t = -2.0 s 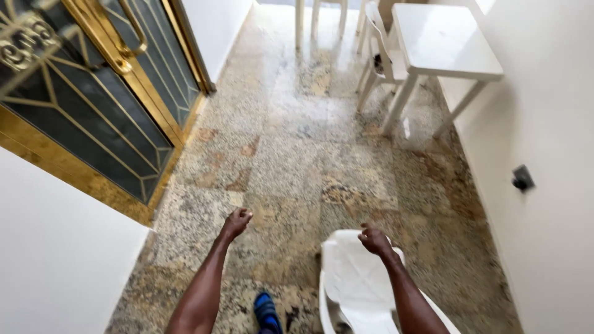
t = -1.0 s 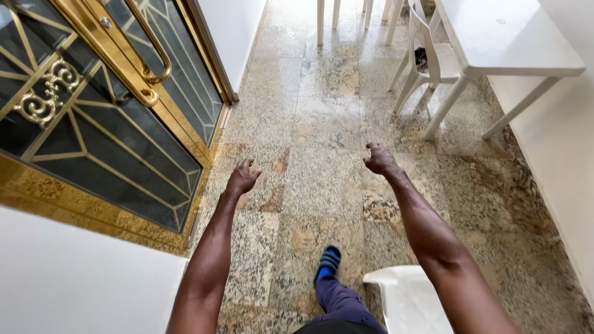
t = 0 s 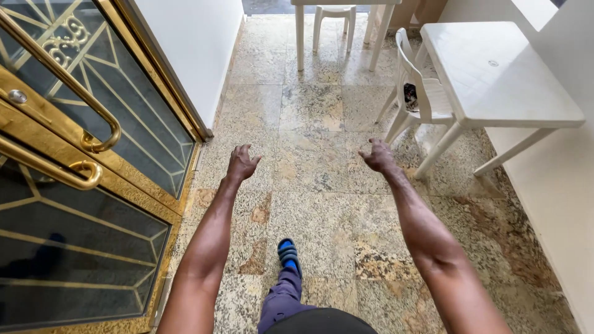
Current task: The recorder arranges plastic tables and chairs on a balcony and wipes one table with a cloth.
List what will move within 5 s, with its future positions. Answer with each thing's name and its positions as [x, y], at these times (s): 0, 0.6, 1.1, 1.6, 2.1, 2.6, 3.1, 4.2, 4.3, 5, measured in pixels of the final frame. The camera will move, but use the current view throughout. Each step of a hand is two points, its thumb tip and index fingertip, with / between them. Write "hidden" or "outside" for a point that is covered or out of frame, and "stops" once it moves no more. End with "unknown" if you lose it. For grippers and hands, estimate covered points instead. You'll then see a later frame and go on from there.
left hand: [260, 157]/[248, 144] [269, 119]/[257, 110] [269, 75]/[258, 67] [279, 39]/[270, 33] [280, 21]/[271, 17] outside outside outside outside outside
right hand: [358, 153]/[369, 140] [357, 112]/[367, 100] [355, 66]/[366, 56] [350, 33]/[358, 27] [346, 17]/[354, 12] outside outside outside outside outside

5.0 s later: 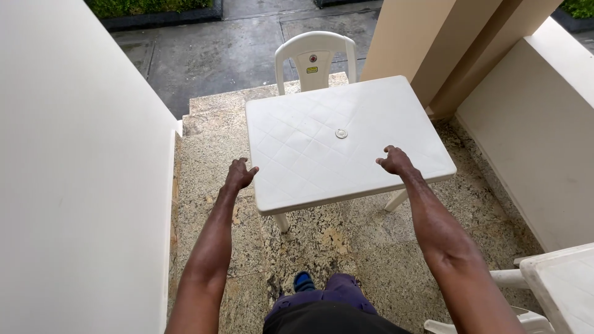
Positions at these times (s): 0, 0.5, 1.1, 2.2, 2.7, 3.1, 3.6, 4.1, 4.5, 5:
white plastic table: [343, 139] [343, 139] [343, 177] [339, 174] [336, 185] [335, 193] [332, 193] [315, 209] [321, 235] [338, 298]
left hand: [257, 169]/[245, 160] [267, 163]/[253, 158] [262, 171]/[244, 176] [248, 163]/[239, 184] [237, 180]/[233, 205] [225, 177]/[221, 200] [215, 152]/[207, 173] [210, 137]/[199, 158] [241, 136]/[226, 152] [282, 170]/[268, 169]
right hand: [376, 160]/[386, 150] [394, 143]/[402, 134] [414, 142]/[429, 138] [437, 131]/[439, 147] [447, 149]/[449, 166] [456, 157]/[453, 173] [469, 173]/[473, 190] [459, 242]/[461, 258] outside outside

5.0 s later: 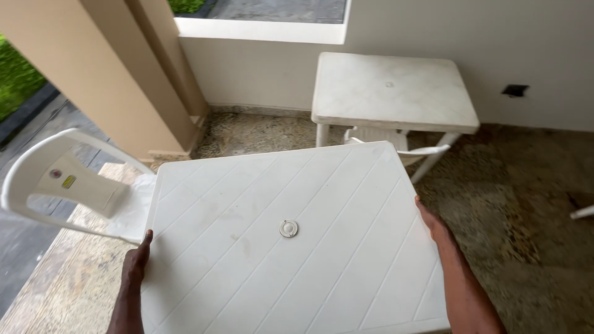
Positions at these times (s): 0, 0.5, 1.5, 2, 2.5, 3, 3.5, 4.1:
white plastic table: [290, 234] [324, 242] [421, 274] [472, 286] [527, 288] [586, 270] outside outside
left hand: [150, 232]/[140, 251] [197, 206]/[189, 219] [335, 162]/[321, 169] [396, 157]/[379, 160] [450, 155]/[426, 156] [491, 146]/[469, 149] [519, 139]/[498, 139] [568, 118]/[545, 119]
right hand: [416, 195]/[422, 205] [476, 239]/[481, 253] outside outside outside outside outside outside

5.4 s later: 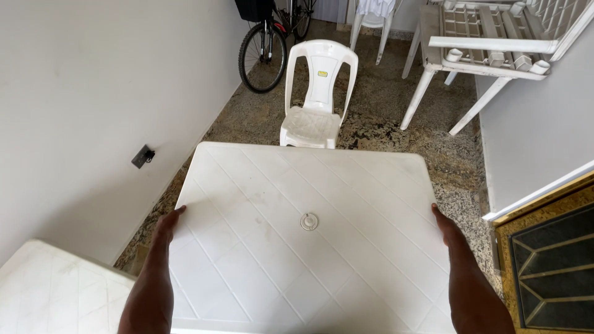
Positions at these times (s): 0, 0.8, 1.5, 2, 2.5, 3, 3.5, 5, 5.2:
white plastic table: [309, 228] [310, 170] [305, 132] [309, 119] [315, 110] [320, 111] [319, 113] [325, 104] [325, 104]
white plastic chair: [317, 100] [317, 100] [317, 100] [317, 100] [317, 100] [317, 100] [317, 100] [317, 100] [340, 72]
left hand: [185, 205]/[178, 215] [205, 130]/[195, 138] [212, 91]/[202, 102] [226, 74]/[216, 85] [239, 67]/[228, 76] [253, 69]/[246, 78] [254, 73]/[248, 81] [312, 43]/[308, 41] [312, 42]/[303, 38]
right hand: [432, 203]/[441, 215] [420, 144]/[428, 161] [404, 105]/[411, 123] [398, 92]/[407, 111] [399, 81]/[406, 100] [399, 85]/[406, 103] [395, 87]/[402, 106] [365, 41]/[374, 44] [366, 42]/[376, 43]

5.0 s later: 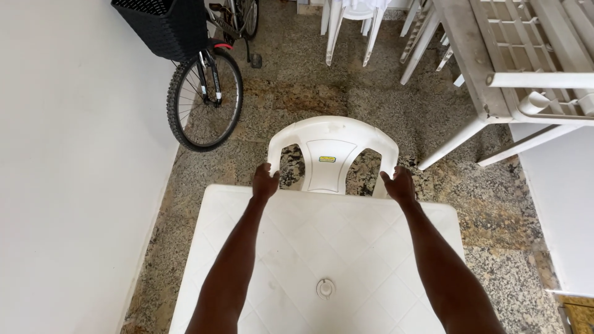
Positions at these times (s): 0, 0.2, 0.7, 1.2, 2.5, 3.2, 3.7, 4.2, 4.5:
white plastic table: [325, 274] [325, 274] [325, 274] [325, 274] [312, 277] [321, 268] stops
white plastic chair: [328, 160] [325, 156] [324, 156] [330, 138] [332, 133] stops
left hand: [279, 172]/[270, 164] [278, 159]/[260, 150] [265, 148]/[264, 150] [280, 122]/[277, 112] [192, 256]/[184, 259] [198, 244]/[194, 250] [197, 240]/[193, 245] [200, 242]/[195, 245] [198, 245]/[194, 248]
right hand: [381, 171]/[396, 168] [379, 162]/[396, 156] [382, 155]/[387, 156] [391, 127]/[394, 130] [442, 277]/[451, 291] [451, 264]/[456, 281] [450, 260]/[457, 275] stops

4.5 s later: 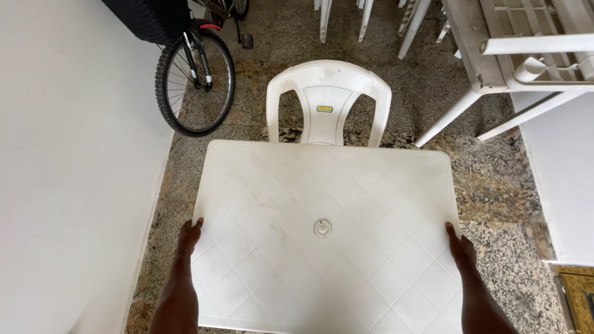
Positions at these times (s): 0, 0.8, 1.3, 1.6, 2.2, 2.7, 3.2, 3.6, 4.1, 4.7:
white plastic table: [323, 232] [320, 230] [323, 223] [335, 220] [335, 220] [335, 220] [335, 220] [335, 220] hidden hidden
left hand: [202, 217]/[198, 221] [200, 212]/[194, 212] [206, 208]/[191, 211] [221, 218]/[195, 220] [294, 192]/[277, 177] [408, 205]/[405, 181] [531, 281]/[540, 255] outside outside outside
right hand: [448, 223]/[455, 235] [444, 225]/[457, 237] [444, 218]/[464, 234] [430, 224]/[453, 229] [442, 247]/[465, 252] [509, 303]/[538, 315] outside outside outside outside

